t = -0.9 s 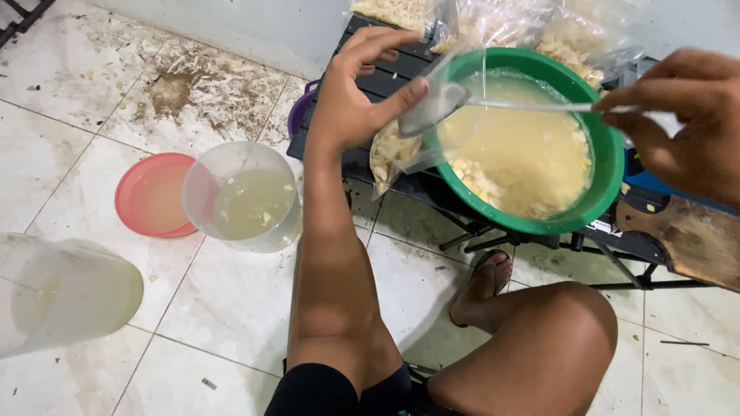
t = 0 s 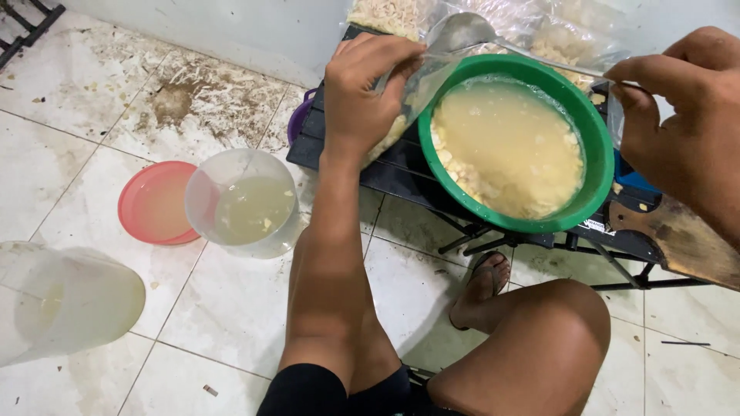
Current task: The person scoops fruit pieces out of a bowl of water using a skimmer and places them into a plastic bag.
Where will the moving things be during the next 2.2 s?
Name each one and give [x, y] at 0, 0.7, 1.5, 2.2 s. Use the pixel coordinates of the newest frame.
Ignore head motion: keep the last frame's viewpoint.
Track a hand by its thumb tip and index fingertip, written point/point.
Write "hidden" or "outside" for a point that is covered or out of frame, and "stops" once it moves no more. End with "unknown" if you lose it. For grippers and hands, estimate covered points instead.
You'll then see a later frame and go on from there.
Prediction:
metal skimmer: [538, 59] [498, 105] [490, 93] [494, 66]
clear plastic bag partly filled with fruit pieces: [407, 102] [409, 101] [405, 104] [393, 91]
left hand: [416, 58]/[425, 52] [414, 115]/[415, 115] [409, 130]/[408, 133] [382, 108]/[383, 110]
right hand: [621, 88]/[619, 72] [570, 113]/[560, 107] [577, 106]/[553, 99] [599, 62]/[586, 60]

